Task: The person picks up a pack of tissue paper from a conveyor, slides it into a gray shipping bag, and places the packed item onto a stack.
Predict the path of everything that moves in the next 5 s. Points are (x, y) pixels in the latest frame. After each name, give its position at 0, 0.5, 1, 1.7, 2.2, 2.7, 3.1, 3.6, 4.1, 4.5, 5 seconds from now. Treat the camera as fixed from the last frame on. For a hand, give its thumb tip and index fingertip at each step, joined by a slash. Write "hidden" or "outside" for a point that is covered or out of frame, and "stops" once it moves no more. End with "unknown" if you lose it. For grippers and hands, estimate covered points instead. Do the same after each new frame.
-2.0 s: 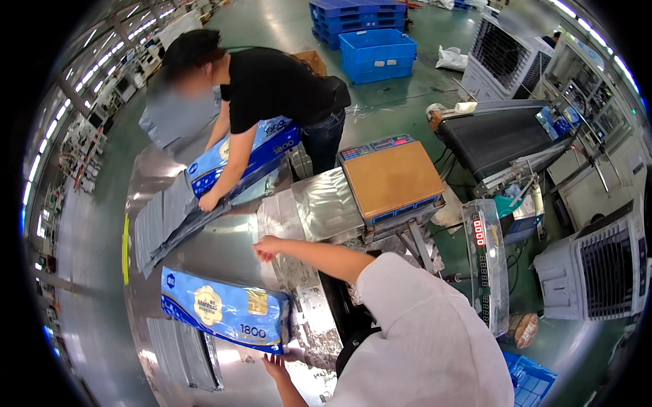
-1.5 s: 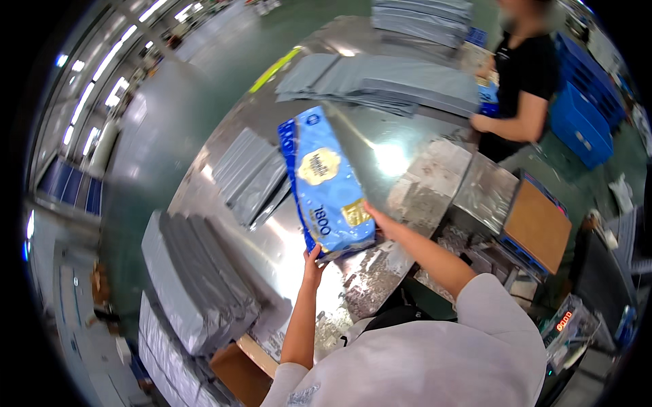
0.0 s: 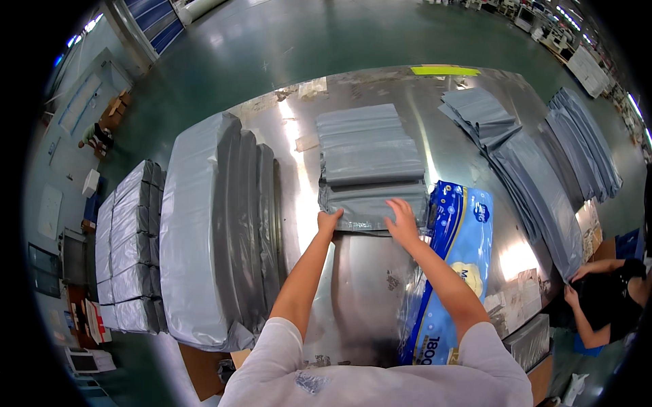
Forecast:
blue tissue paper pack: (451, 275) (451, 275) (451, 275) (451, 275) (459, 286) (463, 317) (408, 314) (386, 347) stops
gray plastic shipping bag: (371, 183) (363, 215) (365, 220) (361, 222) (366, 252) (366, 252) (366, 252) (369, 238) (372, 239) (384, 260) (384, 267)
left hand: (342, 210)/(330, 212) (341, 278)/(336, 281) (319, 258)/(310, 248) (352, 291)/(350, 280) (413, 308)/(414, 292) (445, 343)/(441, 303) (380, 366)/(370, 339) (321, 250)/(320, 228) (347, 270)/(350, 259) (331, 271)/(332, 267) (334, 294)/(331, 294)
right hand: (389, 217)/(390, 202) (364, 197)/(368, 177) (379, 271)/(373, 261) (377, 197)/(380, 188) (492, 296)/(486, 295) (487, 318)/(477, 311) (430, 339)/(429, 326) (431, 338)/(426, 345) (415, 245)/(416, 241) (420, 273)/(420, 267) (412, 298)/(414, 298)

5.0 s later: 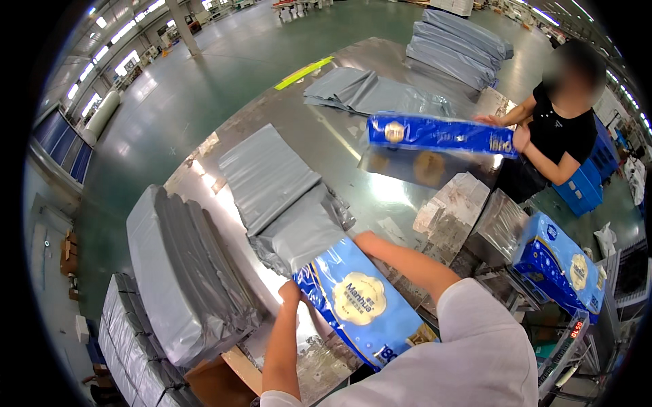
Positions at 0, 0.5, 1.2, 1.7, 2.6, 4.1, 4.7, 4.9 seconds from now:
gray plastic shipping bag: (295, 224) (344, 279) (328, 269) (326, 270) (328, 276) (316, 237) (272, 291) (219, 331)
left hand: (296, 285)/(295, 287) (363, 358)/(360, 355) (318, 339)/(316, 347) (388, 314)/(385, 310) (312, 334)/(312, 320) (296, 278)/(302, 274) (257, 334)/(251, 308) (233, 395)/(214, 358)
right hand: (357, 250)/(361, 249) (429, 331)/(430, 328) (400, 303)/(402, 310) (387, 310)/(386, 314) (395, 301)/(378, 307) (362, 245)/(360, 245) (342, 292)/(333, 297) (313, 334)/(303, 334)

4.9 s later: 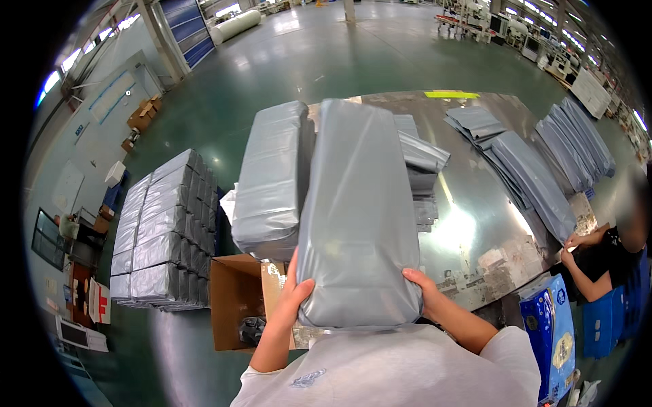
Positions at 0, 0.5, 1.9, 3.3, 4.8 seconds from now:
blue tissue paper pack: (550, 336) (550, 336) (533, 326) (458, 297) (463, 233)
gray plastic shipping bag: (359, 219) (261, 163) hidden (260, 164) (260, 164)
left hand: (308, 281)/(300, 248) (210, 213)/(224, 208) (400, 283)/(401, 280) (448, 297)/(449, 294) (380, 218)/(379, 213)
right hand: (404, 268)/(385, 270) (294, 214)/(298, 206) (471, 255)/(466, 255) (484, 299)/(483, 295) (489, 250)/(475, 240)

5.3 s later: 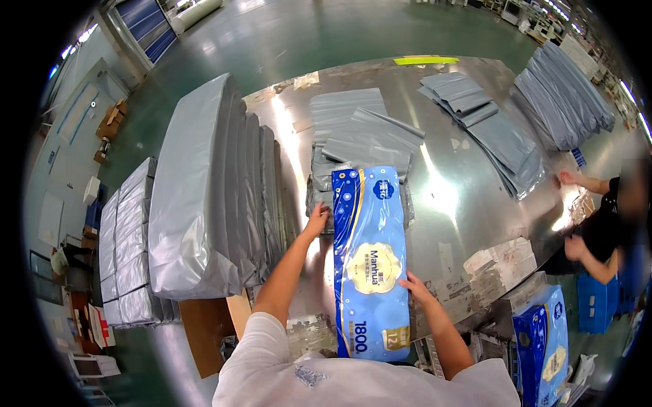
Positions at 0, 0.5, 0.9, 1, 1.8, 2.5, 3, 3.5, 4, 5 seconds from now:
blue tissue paper pack: (371, 265) (398, 267) (421, 273) (421, 267) (371, 294) (371, 294) (371, 294) hidden hidden hidden
gray plastic shipping bag: (324, 188) (342, 189) (354, 192) (350, 197) (360, 184) (357, 190) (369, 227) (369, 267) (366, 240) (364, 244)
left hand: (325, 210)/(328, 203) (344, 187)/(349, 177) (347, 218)/(347, 216) (342, 228)/(344, 223) (324, 224)/(329, 208) (319, 217)/(320, 216) (330, 281)/(328, 281) (342, 350)/(343, 346) (333, 318)/(324, 321) (258, 326)/(256, 326)
right hand: (400, 281)/(400, 269) (412, 296)/(414, 283) (435, 305)/(434, 292) (435, 304)/(432, 289) (393, 208)/(394, 203) (400, 219)/(401, 216) (405, 289)/(406, 285) (402, 351)/(407, 348) (388, 323)/(390, 326) (402, 324)/(397, 326)

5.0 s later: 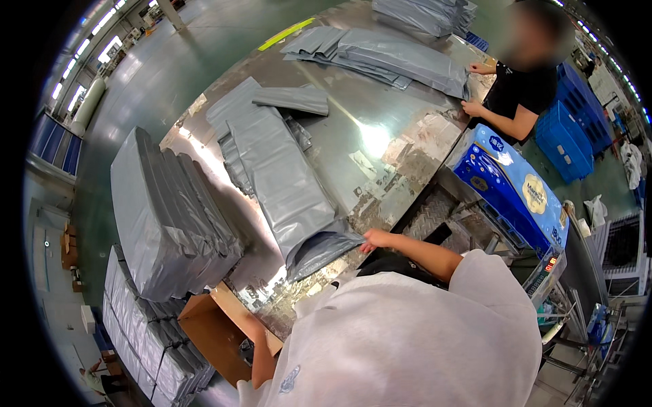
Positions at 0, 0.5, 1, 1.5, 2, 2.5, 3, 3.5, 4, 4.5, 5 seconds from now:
gray plastic shipping bag: (285, 188) (285, 186) (280, 177) (274, 172) (222, 161) (127, 220) (114, 210) stops
gray plastic shipping bag: (292, 100) (292, 100) (292, 100) (292, 100) (292, 100) (292, 100) (292, 100) (292, 100) (273, 88) (265, 118) (264, 124)
left hand: (252, 312)/(252, 314) (281, 268)/(290, 255) (275, 248)/(276, 252) (265, 222)/(275, 220) (213, 242)/(199, 224) (114, 291)/(121, 279) (267, 275)/(267, 271) (249, 193)/(239, 203) (267, 212)/(265, 218) (253, 190)/(238, 185) (279, 181)/(276, 165)
right hand: (364, 240)/(362, 245) (350, 233)/(334, 237) (343, 205)/(348, 206) (317, 189)/(311, 197) (290, 189)/(279, 192) (156, 243)/(162, 221) (349, 186)/(347, 187) (336, 109)/(335, 110) (307, 96)/(315, 95) (294, 165)/(282, 167) (313, 173)/(299, 176)

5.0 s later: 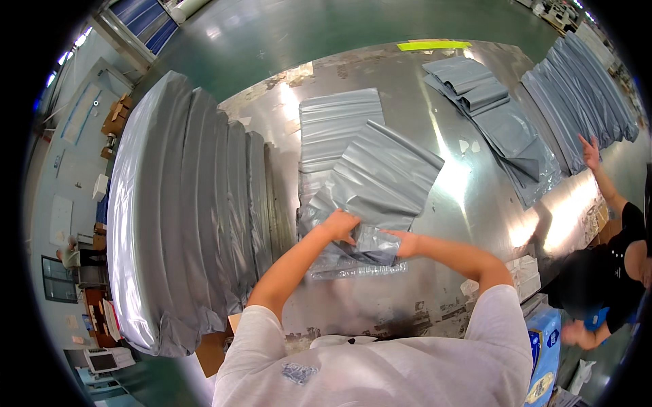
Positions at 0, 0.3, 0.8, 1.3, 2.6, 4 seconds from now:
blue tissue paper pack: hidden hidden hidden outside outside (452, 297)
gray plastic shipping bag: (375, 190) (375, 193) (353, 178) (352, 176) (354, 178) (347, 183)
left hand: (353, 243)/(359, 221) (347, 256)/(349, 244) (343, 259)/(351, 245) (356, 255)/(354, 236) (351, 261)/(352, 237) (375, 275)/(363, 255)
right hand: (393, 253)/(377, 249) (428, 191)/(444, 176) (382, 109)/(392, 98) (417, 271)/(420, 258) (524, 339)/(517, 337) (466, 290)/(459, 286)

